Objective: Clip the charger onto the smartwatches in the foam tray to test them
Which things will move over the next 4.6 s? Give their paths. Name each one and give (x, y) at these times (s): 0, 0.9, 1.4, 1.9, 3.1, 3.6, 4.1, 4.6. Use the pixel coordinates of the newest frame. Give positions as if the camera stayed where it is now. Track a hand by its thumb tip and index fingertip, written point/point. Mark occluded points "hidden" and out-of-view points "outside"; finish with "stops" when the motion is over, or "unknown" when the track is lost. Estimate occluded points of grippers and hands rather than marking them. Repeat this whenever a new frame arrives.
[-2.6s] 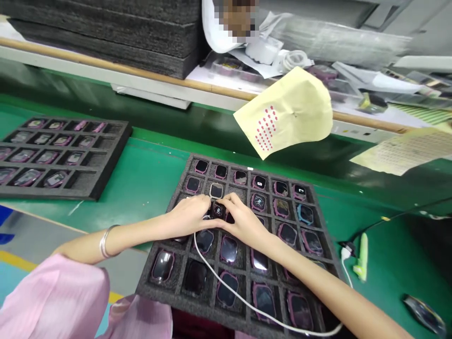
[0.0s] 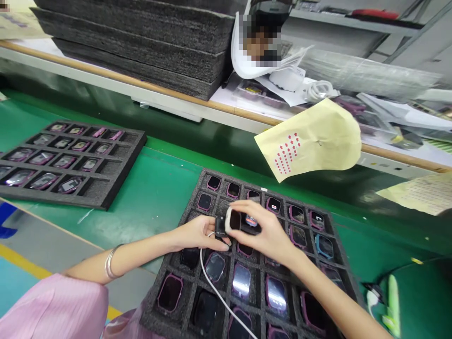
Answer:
black charger clip with white cable: (220, 226) (219, 225) (219, 230) (213, 219) (214, 230) (214, 232) (215, 233) (215, 240)
white-cased smartwatch: (234, 220) (223, 234) (223, 231) (221, 220) (220, 235) (220, 237) (221, 237) (221, 245)
left hand: (230, 253)/(228, 238) (233, 245)/(230, 232) (230, 254)/(222, 243) (228, 234)/(223, 230) (228, 241)/(223, 241) (228, 241)/(222, 241) (226, 244)/(225, 247) (226, 251)/(223, 251)
right hand: (229, 226)/(229, 210) (228, 228)/(223, 221) (228, 253)/(211, 236) (221, 229)/(218, 214) (217, 243)/(216, 223) (217, 244)/(217, 222) (230, 239)/(219, 226) (229, 247)/(220, 232)

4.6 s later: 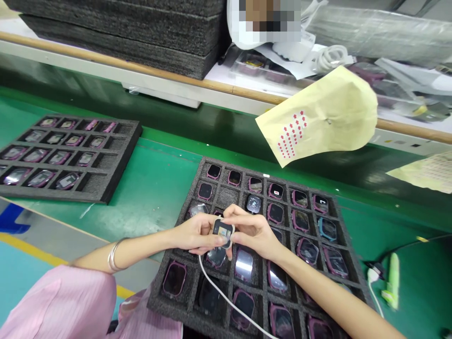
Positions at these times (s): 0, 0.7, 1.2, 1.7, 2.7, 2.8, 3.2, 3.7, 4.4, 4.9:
black charger clip with white cable: (217, 228) (216, 221) (202, 221) (199, 218) (196, 222) (196, 223) (196, 227) (196, 227) (196, 248) (188, 234)
white-cased smartwatch: (223, 233) (225, 218) (214, 191) (218, 193) (226, 198) stops
purple smartwatch: (205, 190) (205, 190) (205, 190) (205, 184) (201, 221) (201, 222) (200, 226) (200, 227) (203, 189) (202, 190)
purple smartwatch: (197, 210) (197, 210) (197, 210) (197, 210) (197, 210) (197, 210) (197, 210) (197, 210) (197, 210) (207, 214)
left hand: (228, 239)/(226, 238) (233, 239)/(231, 213) (213, 238)/(211, 226) (208, 245)/(204, 230) (210, 228)/(212, 220) (209, 229)/(211, 223) (210, 230)/(208, 227) (207, 232)/(208, 228) (204, 269)/(205, 259) (200, 256)/(197, 240)
right hand: (231, 235)/(221, 220) (223, 224)/(222, 204) (207, 194)/(207, 186) (201, 186)/(204, 178) (204, 231)/(196, 213) (203, 231)/(196, 213) (203, 233)/(197, 216) (201, 235)/(196, 217) (200, 200)/(204, 192) (202, 223)/(202, 212)

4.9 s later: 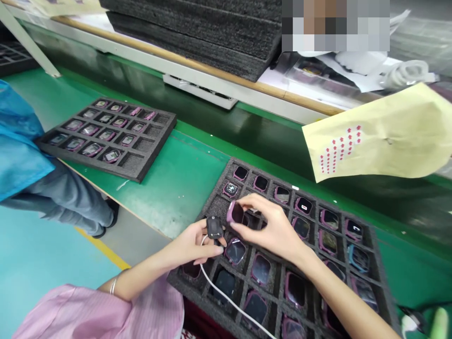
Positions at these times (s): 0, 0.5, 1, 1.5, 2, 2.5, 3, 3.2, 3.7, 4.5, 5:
black charger clip with white cable: (215, 227) (212, 235) (213, 241) (213, 241) (212, 241) (210, 228) (226, 239) (224, 239) (222, 240) (221, 246) (220, 247)
purple smartwatch: (236, 213) (217, 235) (218, 242) (217, 242) (217, 242) (224, 207) (222, 211) stops
purple smartwatch: hidden (242, 220) (242, 220) (242, 220) (242, 220) (241, 221) (240, 222) (248, 226) (232, 242) (226, 247) (225, 248)
left hand: (227, 250)/(222, 235) (225, 239)/(223, 237) (225, 245)/(223, 242) (223, 244)/(224, 241) (223, 245)/(223, 242) (222, 239)/(219, 228) (239, 259)/(235, 248) (237, 271)/(231, 248) (239, 261)/(237, 238) (234, 252)/(231, 247) (233, 253)/(229, 250)
right hand: (231, 220)/(232, 210) (220, 245)/(214, 225) (220, 249)/(216, 227) (218, 250)/(215, 227) (217, 250)/(215, 228) (221, 214)/(222, 199) (240, 230)/(244, 218) (243, 237)/(244, 217) (232, 254)/(230, 232) (229, 254)/(223, 233) (228, 255)/(223, 233)

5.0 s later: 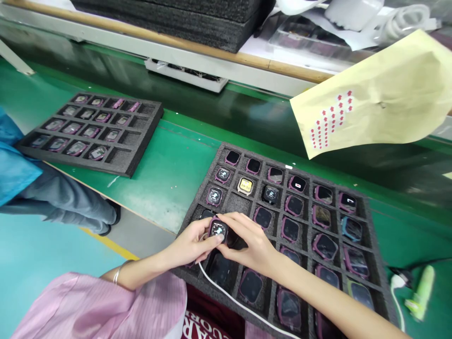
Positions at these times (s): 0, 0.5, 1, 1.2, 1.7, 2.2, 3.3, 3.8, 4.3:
black charger clip with white cable: (214, 231) (214, 231) (215, 233) (215, 229) (219, 229) (233, 243) (230, 251) (234, 246) (233, 245)
purple smartwatch: (218, 231) (219, 231) (220, 234) (220, 228) (237, 207) (238, 201) stops
purple smartwatch: (263, 218) (263, 218) (263, 218) (263, 218) (264, 218) (266, 219) (232, 247) (237, 242) (238, 244)
black foam tray of smartwatches: (273, 236) (273, 236) (273, 236) (273, 236) (273, 236) (273, 236) (276, 238) (272, 224) (276, 225)
left hand: (225, 235)/(223, 233) (226, 237)/(225, 232) (227, 239)/(225, 235) (227, 239)/(226, 233) (229, 246)/(229, 235) (245, 268)/(241, 255) (240, 252)/(236, 253) (244, 249)/(239, 249) (244, 252)/(242, 247)
right hand: (222, 237)/(215, 217) (222, 238)/(216, 219) (221, 241)/(217, 221) (222, 240)/(217, 219) (238, 218)/(237, 197) (261, 227)/(265, 211) (242, 297)/(242, 259) (248, 307)/(249, 268) (235, 255)/(234, 232)

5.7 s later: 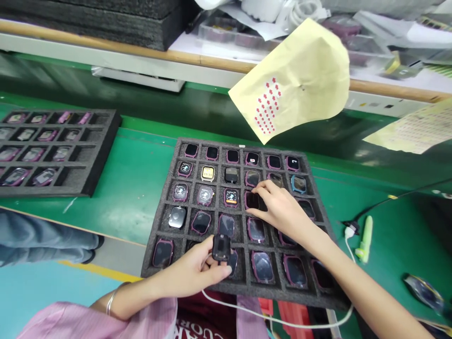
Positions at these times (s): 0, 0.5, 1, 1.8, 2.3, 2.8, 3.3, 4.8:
black charger clip with white cable: (222, 248) (217, 243) (215, 250) (215, 254) (215, 255) (225, 255) (247, 282) (220, 254)
purple smartwatch: (254, 200) (232, 245) (221, 249) (220, 253) (219, 255) (245, 237) (254, 202) (254, 202)
purple smartwatch: (281, 205) (281, 205) (281, 205) (281, 205) (281, 205) (281, 205) (282, 206) (224, 252)
left hand: (230, 270)/(234, 253) (235, 275)/(232, 240) (229, 255)/(227, 251) (227, 257)/(227, 255) (225, 260)/(225, 260) (241, 294)/(236, 251) (256, 315)/(256, 289) (234, 259)/(234, 254)
right hand: (248, 208)/(251, 193) (229, 256)/(229, 227) (216, 263)/(220, 240) (216, 269)/(217, 241) (217, 274)/(217, 242) (241, 252)/(244, 223) (281, 212)/(284, 201) (221, 279)/(222, 239)

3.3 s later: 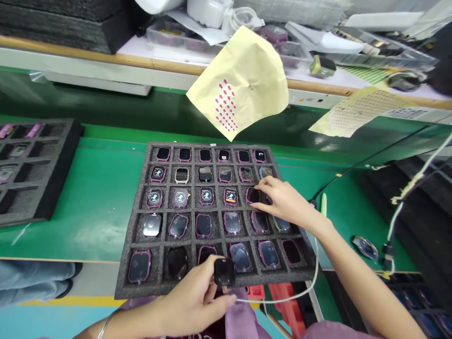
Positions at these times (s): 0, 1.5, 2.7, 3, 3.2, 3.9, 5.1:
black charger clip with white cable: (224, 272) (196, 251) (205, 250) (206, 249) (205, 248) (197, 248) (203, 250)
purple smartwatch: (253, 195) (201, 249) (249, 196) stops
purple smartwatch: (270, 195) (270, 195) (270, 195) (273, 197) (272, 196) (200, 245) (223, 248)
left hand: (232, 301)/(232, 277) (208, 253)/(210, 249) (218, 269)/(215, 255) (218, 270)/(216, 259) (218, 271)/(216, 255) (210, 249)/(209, 250) (217, 273)/(214, 251)
right hand: (251, 201)/(254, 190) (198, 275)/(195, 237) (260, 199)/(257, 186) (272, 201)/(267, 187) (267, 203)/(266, 189) (201, 259)/(196, 235) (224, 256)/(220, 229)

